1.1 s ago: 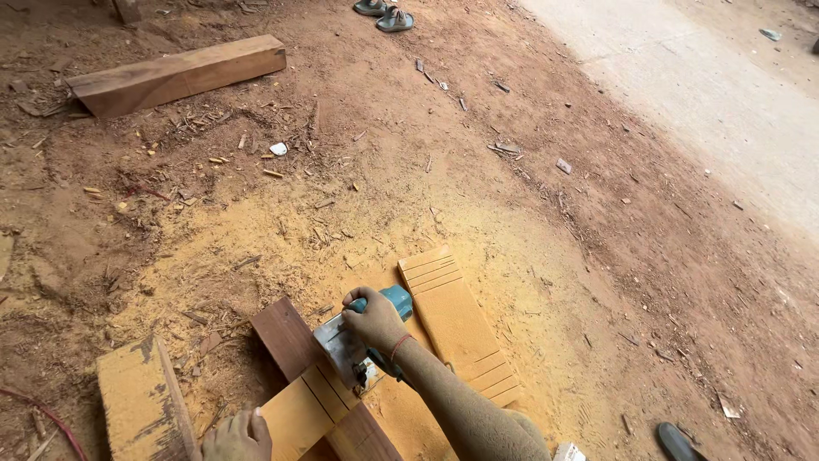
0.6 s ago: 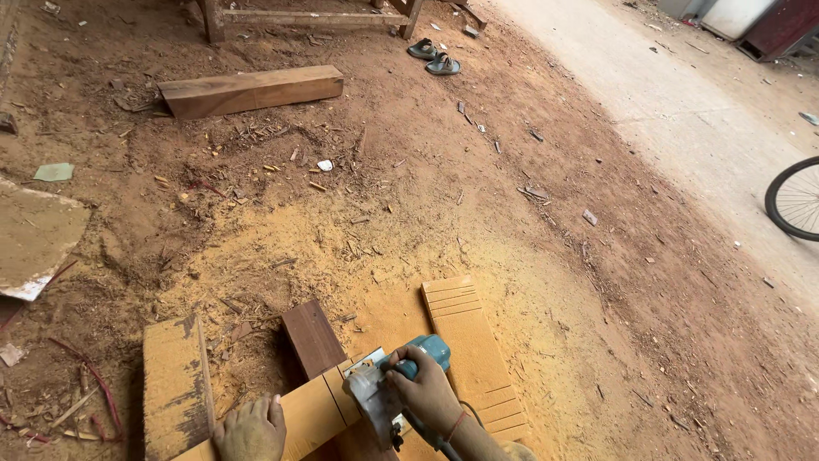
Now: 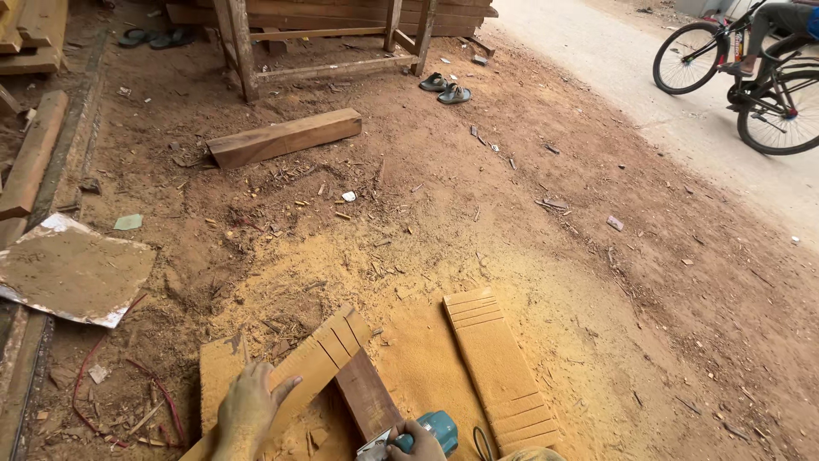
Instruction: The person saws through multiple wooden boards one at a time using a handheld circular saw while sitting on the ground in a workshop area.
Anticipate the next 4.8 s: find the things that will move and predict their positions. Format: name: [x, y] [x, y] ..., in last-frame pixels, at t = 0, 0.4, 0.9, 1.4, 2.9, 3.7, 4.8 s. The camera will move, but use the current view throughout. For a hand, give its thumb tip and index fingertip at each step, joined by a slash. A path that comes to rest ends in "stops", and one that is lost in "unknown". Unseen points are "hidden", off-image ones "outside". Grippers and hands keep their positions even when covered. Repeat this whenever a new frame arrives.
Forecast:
teal handheld circular saw: [416, 439] [423, 442] [428, 428] [420, 426] [395, 427] [394, 422] [378, 390]
light wooden board with grooves: [279, 394] [227, 352] [294, 413] [289, 420] [292, 435] [295, 432] [290, 439]
left hand: [302, 377]/[264, 364] [226, 368]/[228, 378] [279, 393]/[270, 412] [317, 450]/[284, 378] [296, 395]/[289, 404] stops
right hand: [391, 449]/[395, 438] [384, 450]/[391, 440] [384, 437]/[389, 427] [385, 434]/[390, 418] [401, 393]/[403, 388] [399, 384]/[399, 380] [383, 354]/[384, 349]

